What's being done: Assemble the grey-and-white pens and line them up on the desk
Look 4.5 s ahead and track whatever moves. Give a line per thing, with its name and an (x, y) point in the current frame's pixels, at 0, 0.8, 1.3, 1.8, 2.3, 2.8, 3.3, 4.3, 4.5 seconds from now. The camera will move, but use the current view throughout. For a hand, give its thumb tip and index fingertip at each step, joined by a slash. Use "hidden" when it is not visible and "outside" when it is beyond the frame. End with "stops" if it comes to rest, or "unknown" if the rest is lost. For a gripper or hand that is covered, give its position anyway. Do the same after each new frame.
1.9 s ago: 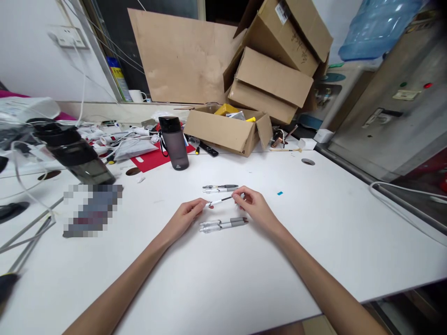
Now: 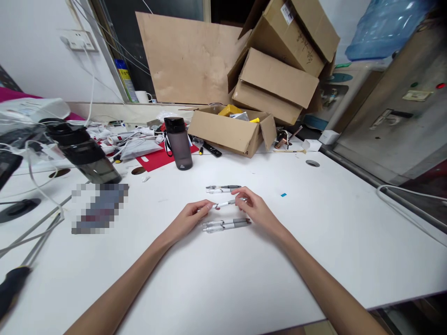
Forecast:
grey-and-white pen: (223, 205) (225, 207) (224, 205) (224, 204) (202, 211) (226, 207) (257, 193) (262, 192) (264, 190)
left hand: (214, 205)/(217, 213) (214, 205)/(218, 214) (213, 204)/(218, 213) (215, 204)/(217, 214) (207, 194)/(213, 204) (221, 213)/(225, 221) (208, 202)/(213, 209) (210, 209)/(216, 216) (210, 209)/(215, 216)
right hand: (235, 199)/(233, 197) (239, 195)/(233, 200) (239, 196)/(234, 196) (241, 193)/(236, 195) (229, 205)/(222, 208) (242, 189)/(237, 195) (277, 172)/(272, 181) (285, 174)/(284, 183) (287, 174)/(286, 182)

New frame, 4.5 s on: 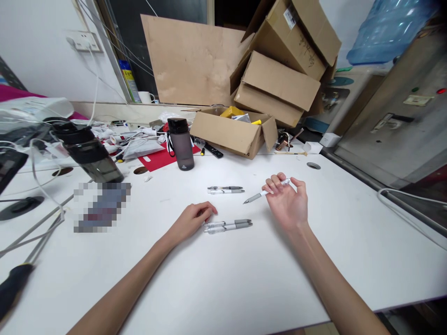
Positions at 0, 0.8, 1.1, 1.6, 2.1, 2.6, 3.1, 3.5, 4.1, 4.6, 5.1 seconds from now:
grey-and-white pen: (266, 192) (269, 190) (268, 191) (267, 191) (271, 188) (235, 201) (227, 209) (227, 195) (227, 193) (227, 217) (227, 220)
left hand: (212, 210)/(217, 216) (212, 209)/(217, 216) (212, 209)/(216, 216) (211, 209)/(216, 216) (211, 207)/(215, 213) (216, 203)/(223, 196) (223, 211)/(226, 208) (209, 196)/(210, 196) (208, 194)/(209, 196) (209, 217)/(209, 220) (210, 229)/(210, 218)
right hand: (289, 176)/(288, 184) (294, 175)/(291, 183) (291, 176)/(290, 183) (291, 176)/(290, 180) (289, 177)/(286, 179) (237, 202)/(235, 198) (235, 205)/(228, 206) (248, 194)/(243, 194) (248, 192)/(243, 192) (241, 214)/(238, 217) (242, 227)/(236, 220)

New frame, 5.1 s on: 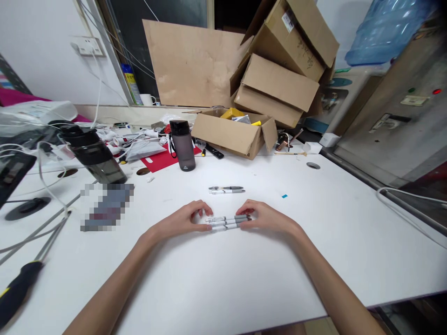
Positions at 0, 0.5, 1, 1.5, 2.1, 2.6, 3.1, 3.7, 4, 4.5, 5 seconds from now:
grey-and-white pen: (227, 192) (227, 192) (227, 192) (227, 189) (224, 199) (224, 203) stops
grey pen grip section: hidden hidden (239, 191) (239, 188) (238, 200) (236, 203) (234, 204) (237, 201) (239, 202) (239, 203) (243, 201)
left hand: (211, 227)/(212, 217) (208, 232)/(213, 219) (207, 198)/(206, 191) (206, 195)/(207, 188) (213, 203)/(213, 197) (216, 205)/(220, 205) (216, 202)/(216, 216) (215, 199)/(219, 209) (215, 201)/(221, 209) (216, 202)/(221, 211) (215, 200)/(219, 217)
right hand: (243, 225)/(237, 219) (244, 227)/(237, 217) (248, 200)/(249, 187) (247, 195)/(245, 188) (238, 200)/(236, 200) (240, 201)/(239, 212) (239, 201)/(238, 212) (238, 202)/(234, 203) (236, 203)/(233, 207) (237, 203)/(232, 204) (238, 204)/(235, 204)

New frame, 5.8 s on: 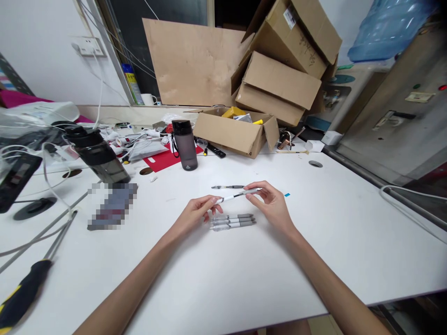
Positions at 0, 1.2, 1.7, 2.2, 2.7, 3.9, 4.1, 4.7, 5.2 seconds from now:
thin black ink refill: (238, 195) (239, 196) (240, 197) (247, 182) (248, 185) stops
grey pen grip section: (252, 191) (250, 199) (251, 205) (260, 192) (259, 194) (261, 198) (264, 199) stops
left hand: (219, 198)/(225, 205) (217, 199)/(222, 197) (217, 200)/(223, 196) (211, 195)/(216, 194) (213, 198)/(219, 196) stops
right hand: (248, 194)/(248, 189) (251, 191)/(248, 201) (249, 191)/(250, 205) (261, 184)/(259, 189) (259, 187)/(257, 186) (261, 183)/(260, 197) (265, 181)/(262, 199) (269, 178)/(266, 200) (268, 179)/(265, 198)

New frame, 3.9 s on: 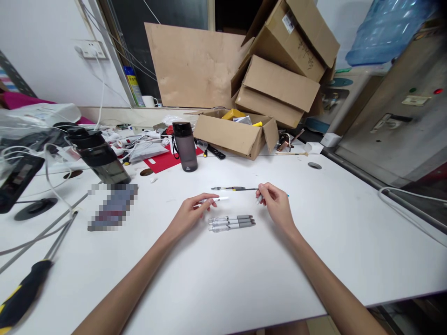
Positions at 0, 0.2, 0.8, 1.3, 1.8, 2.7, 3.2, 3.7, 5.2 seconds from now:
grey-and-white pen: (217, 199) (217, 199) (218, 199) (218, 199) (218, 199) (215, 194) (215, 194) (219, 201) (226, 201)
thin black ink refill: (246, 189) (246, 188) (248, 188) (248, 187) (246, 182) (244, 186) (241, 190) (237, 199) hidden
grey pen grip section: (260, 199) (263, 200) (268, 200) (267, 200) (262, 196) (261, 195) hidden hidden (243, 199)
right hand: (260, 184)/(259, 198) (264, 182)/(261, 200) (268, 180)/(264, 201) (267, 180)/(264, 200) (261, 185)/(260, 189) (258, 187)/(258, 186) (254, 190)/(253, 190) (245, 197)/(244, 204) (243, 202)/(239, 198)

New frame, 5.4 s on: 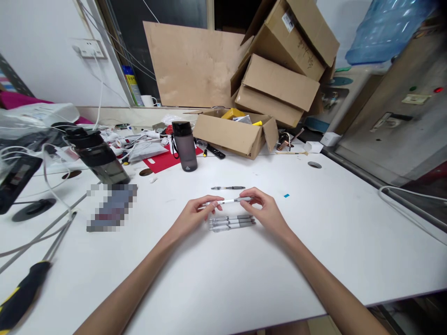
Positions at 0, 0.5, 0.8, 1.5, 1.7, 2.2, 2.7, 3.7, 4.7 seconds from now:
grey-and-white pen: (227, 201) (227, 203) (227, 203) (228, 204) (228, 204) (229, 205) (224, 204) (249, 196) (265, 196)
grey pen grip section: (243, 199) (240, 202) (240, 203) (241, 203) (240, 203) (240, 204) (237, 211) (237, 206) (254, 206)
left hand: (219, 203)/(225, 201) (219, 203)/(225, 202) (220, 204)/(226, 203) (220, 204)/(226, 205) (220, 203)/(226, 206) (220, 205)/(226, 210) (220, 202)/(222, 203) (225, 206)/(233, 210) (212, 202)/(218, 206)
right hand: (242, 201)/(241, 198) (245, 198)/(240, 197) (244, 200)/(240, 196) (246, 198)/(240, 197) (245, 200)/(238, 198) (243, 201)/(237, 199) (238, 205)/(231, 203) (267, 180)/(259, 182) (283, 175)/(283, 189)

